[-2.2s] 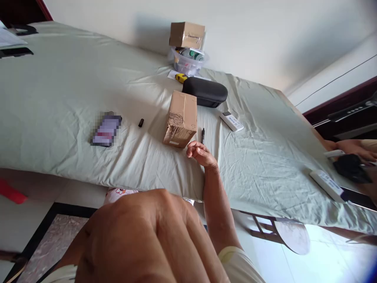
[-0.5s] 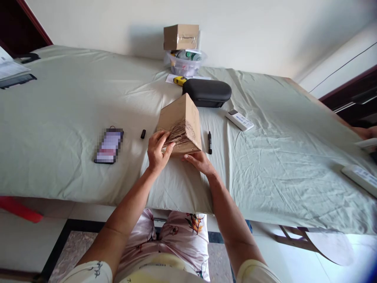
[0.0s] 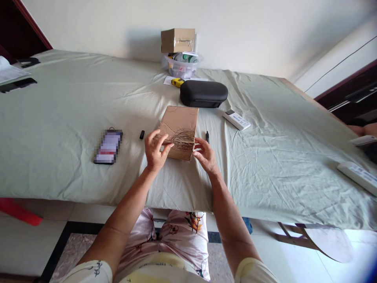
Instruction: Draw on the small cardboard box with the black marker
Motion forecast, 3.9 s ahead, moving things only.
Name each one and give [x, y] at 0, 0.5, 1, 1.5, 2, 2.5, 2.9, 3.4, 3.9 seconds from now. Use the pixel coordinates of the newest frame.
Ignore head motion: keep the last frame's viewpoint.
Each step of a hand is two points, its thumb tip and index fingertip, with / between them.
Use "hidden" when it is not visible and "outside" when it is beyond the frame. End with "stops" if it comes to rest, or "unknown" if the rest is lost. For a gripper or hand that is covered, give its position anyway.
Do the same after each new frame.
right hand: [191, 151]/[192, 138] [189, 150]/[193, 135] [182, 147]/[193, 135] [189, 144]/[192, 136] [184, 146]/[191, 133] stops

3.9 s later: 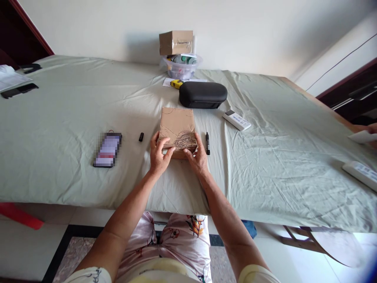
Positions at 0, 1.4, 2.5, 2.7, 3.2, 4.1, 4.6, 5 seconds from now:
left hand: [173, 146]/[169, 140] [173, 146]/[169, 139] [177, 152]/[170, 143] [170, 148]/[165, 132] [166, 145]/[170, 135] [169, 146]/[167, 133] [171, 146]/[167, 134] [170, 145]/[164, 135]
right hand: [183, 149]/[194, 132] [185, 148]/[192, 133] [200, 150]/[199, 138] [193, 150]/[194, 136] [193, 151]/[190, 140] [179, 160]/[184, 147] stops

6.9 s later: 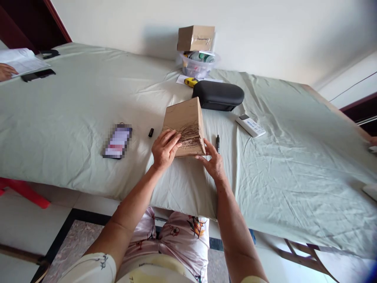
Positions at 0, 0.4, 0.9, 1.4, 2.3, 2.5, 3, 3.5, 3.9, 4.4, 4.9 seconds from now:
black marker: [218, 144] [218, 144] [218, 144] [214, 145] [216, 144] [219, 146] [220, 147] [220, 147] [230, 154] [207, 160] [208, 161]
left hand: [179, 142]/[180, 135] [179, 143]/[182, 137] [182, 145]/[188, 144] [183, 145]/[187, 144] [184, 145]/[186, 144] [183, 146]/[186, 144] [183, 146]/[186, 144] [182, 145]/[185, 144] [175, 140]/[179, 137] stops
right hand: [195, 156]/[202, 137] [195, 157]/[199, 142] [215, 146]/[213, 144] [209, 151]/[208, 148] [210, 148]/[214, 141] [215, 147]/[215, 143] [215, 146]/[216, 143] [214, 146]/[215, 143] [227, 151]/[224, 150] [197, 157]/[195, 154] [200, 155]/[198, 155]

